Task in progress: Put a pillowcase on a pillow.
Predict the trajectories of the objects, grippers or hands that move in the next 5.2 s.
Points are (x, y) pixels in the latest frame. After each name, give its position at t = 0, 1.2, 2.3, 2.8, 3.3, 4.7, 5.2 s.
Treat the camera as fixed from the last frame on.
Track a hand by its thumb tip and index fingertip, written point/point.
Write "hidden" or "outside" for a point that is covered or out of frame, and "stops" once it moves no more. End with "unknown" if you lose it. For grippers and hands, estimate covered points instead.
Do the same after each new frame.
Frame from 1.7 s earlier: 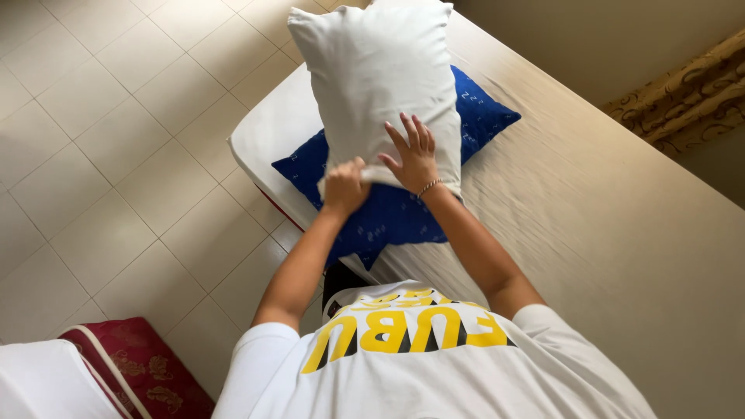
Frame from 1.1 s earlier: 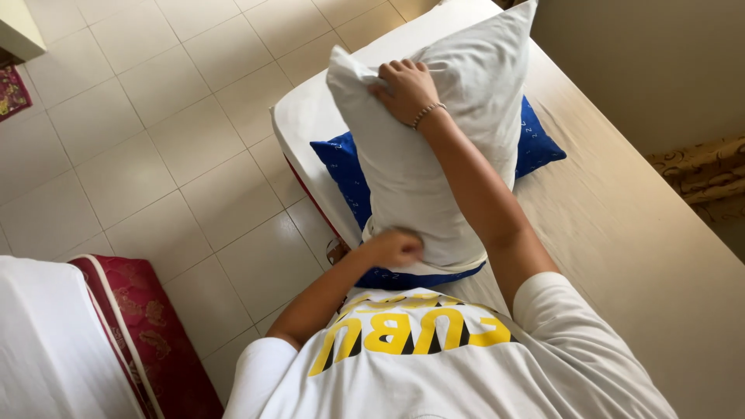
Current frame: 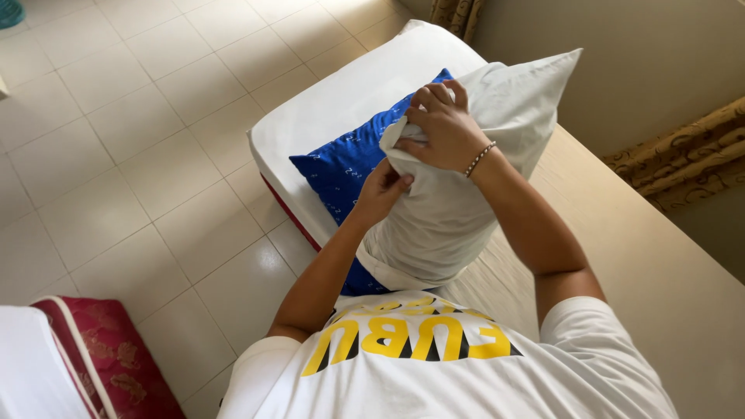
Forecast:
white pillowcase: (456, 180) (457, 173) (447, 158) (453, 172) (461, 173) (472, 155) (493, 157)
blue pillow with Z pattern: (367, 279) (378, 273) (384, 266) (376, 273) (375, 272) (402, 264) (419, 273)
left hand: (408, 175)/(407, 162) (396, 175)/(388, 182) (411, 100)/(408, 102) (408, 116)/(413, 114) (418, 125)/(426, 116) (428, 191)/(433, 179) (451, 196)/(454, 197)
right hand: (400, 140)/(405, 115) (459, 100)/(463, 89) (436, 121)/(435, 113) (443, 112)/(429, 102) (449, 104)/(451, 108) (504, 61)/(503, 56) (542, 4)/(562, 28)

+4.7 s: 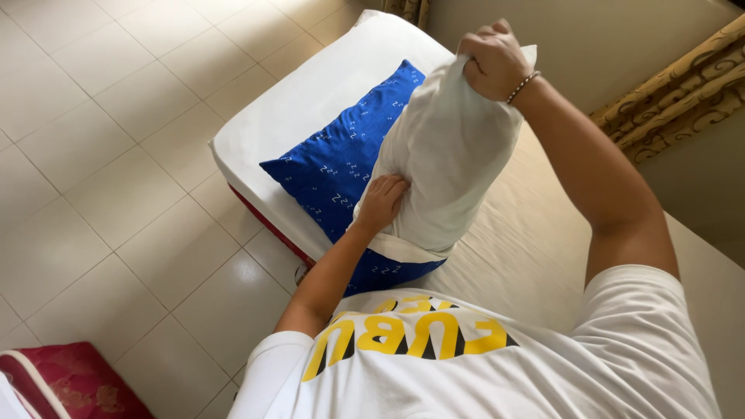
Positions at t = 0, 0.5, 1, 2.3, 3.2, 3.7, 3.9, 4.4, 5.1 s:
white pillowcase: (445, 157) (465, 158) (420, 174) (398, 174) (375, 185) (369, 195) (363, 183) (358, 180) (372, 172)
blue pillow with Z pattern: (387, 271) (404, 279) (393, 289) (379, 293) (366, 311) (356, 312) (352, 308) (348, 303) (362, 298)
left hand: (405, 196)/(409, 183) (429, 200)/(431, 201) (402, 237)/(414, 216) (346, 155)/(354, 152) (341, 176)/(331, 160) (359, 220)/(363, 211) (337, 188)/(339, 160) (320, 181)/(310, 154) (332, 210)/(336, 204)
right hand: (468, 64)/(465, 58) (498, 6)/(518, 29) (453, 59)/(462, 65) (439, 142)/(447, 117) (382, 181)/(382, 179) (432, 179)/(434, 172) (436, 180)/(435, 175) (396, 199)/(411, 178) (372, 204)/(374, 196)

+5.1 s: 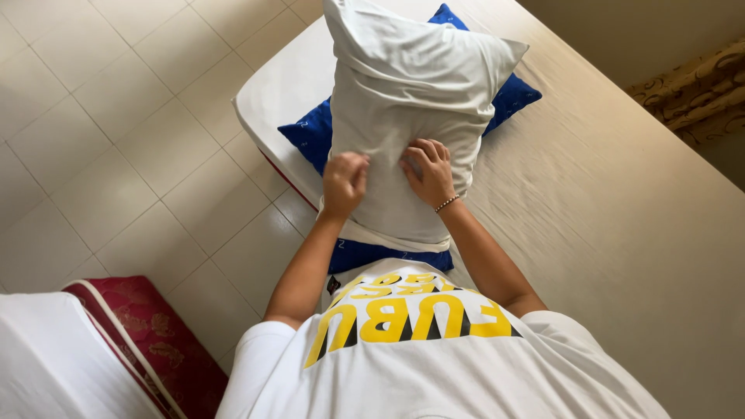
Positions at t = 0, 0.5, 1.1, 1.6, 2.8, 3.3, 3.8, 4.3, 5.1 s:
white pillowcase: (405, 126) (432, 132) (451, 152) (453, 155) (442, 160) (442, 156) (441, 150) (443, 150) (451, 131)
blue pillow with Z pattern: (387, 255) (394, 257) (397, 268) (390, 267) (379, 270) (378, 267) (375, 262) (375, 262) (388, 256)
left hand: (362, 165)/(365, 158) (379, 165)/(381, 161) (410, 172)/(410, 161) (411, 175)/(408, 175) (392, 143)/(391, 138) (393, 76)/(395, 82) (401, 63)/(418, 62) (408, 71)/(415, 67) (416, 154)/(412, 139)
right hand: (404, 160)/(406, 152) (407, 84)/(406, 77) (446, 8)/(458, 32) (448, 10)/(466, 25) (431, 115)/(426, 109) (422, 123)/(415, 113) (426, 70)/(426, 56) (438, 30)/(435, 23) outside

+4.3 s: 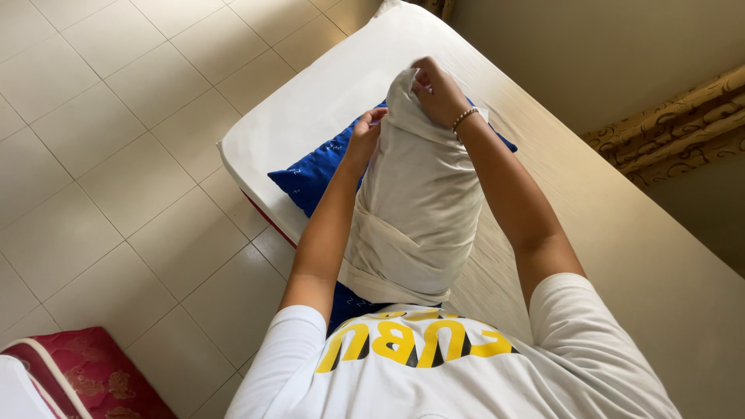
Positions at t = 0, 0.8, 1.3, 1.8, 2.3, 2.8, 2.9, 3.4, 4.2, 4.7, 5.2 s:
white pillowcase: (419, 192) (427, 176) (415, 188) (414, 174) (407, 168) (381, 172) (380, 175) (347, 189) (371, 188) (423, 133) (379, 155)
blue pillow with Z pattern: (355, 305) (369, 299) (370, 298) (379, 296) (356, 284) (376, 298) (377, 300) (350, 325) (403, 368) (381, 302) (316, 276)
left hand: (385, 118)/(390, 114) (394, 199)/(390, 185) (358, 229)/(357, 225) (358, 219)/(355, 211) (420, 254)/(425, 249) (370, 200)/(370, 197) (364, 202)/(364, 200) (387, 281)/(374, 269) (375, 214)/(323, 155) (340, 106)/(349, 95) (369, 112)/(363, 98)
right hand: (412, 84)/(409, 78) (428, 51)/(429, 48) (414, 58)/(407, 57) (459, 72)/(462, 54) (468, 175)/(465, 175) (444, 176)/(443, 176) (439, 178)/(439, 178) (381, 214)/(397, 180) (397, 205)/(395, 186) (339, 117)/(350, 98) (325, 209)/(323, 208)

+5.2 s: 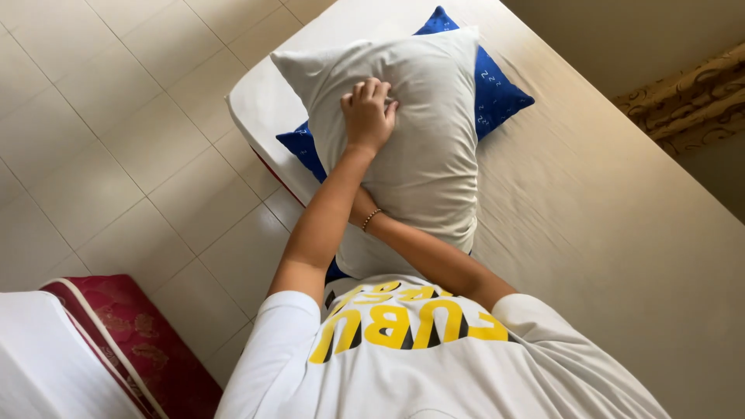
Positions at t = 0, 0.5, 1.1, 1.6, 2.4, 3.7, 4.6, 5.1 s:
white pillowcase: (402, 149) (397, 160) (416, 171) (417, 162) (420, 150) (420, 154) (416, 155) (409, 154)
blue pillow with Z pattern: (335, 272) (451, 285) (463, 285) (462, 285) (454, 277) stops
left hand: (393, 105)/(388, 89) (404, 147)/(405, 146) (356, 73)/(337, 64) (353, 52)/(335, 37) (409, 169)/(409, 165) (415, 148)/(409, 152) (443, 154)/(446, 151) (416, 146)/(409, 148)
right hand: (344, 204)/(343, 202) (415, 189)/(408, 180) (455, 94)/(451, 84) (432, 132)/(432, 123) (432, 152)/(434, 146) (471, 135)/(471, 134) (466, 140)/(469, 131) (441, 161)/(444, 161)

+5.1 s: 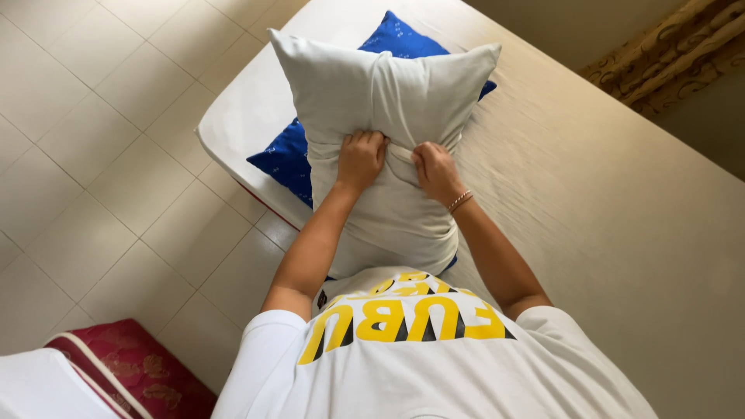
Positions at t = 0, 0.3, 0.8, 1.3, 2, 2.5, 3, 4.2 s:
white pillowcase: (382, 151) (381, 146) (385, 147) (399, 150) (416, 141) (390, 100) (352, 90) (361, 84)
blue pillow with Z pattern: (448, 264) (444, 262) (443, 265) (443, 265) (429, 281) (410, 227) (371, 229) (384, 211)
left hand: (388, 143)/(381, 145) (393, 183)/(387, 162) (381, 212)/(376, 189) (384, 203)/(386, 200) (413, 180)/(384, 161) (323, 138)/(329, 137) (358, 181)/(333, 146) (320, 168)/(337, 148)
right hand: (413, 153)/(417, 153) (425, 156)/(429, 147) (424, 196)/(423, 196) (428, 201)/(433, 182) (419, 165)/(420, 159) (422, 125)/(427, 111) (395, 170)/(398, 164) (416, 142)/(431, 144)

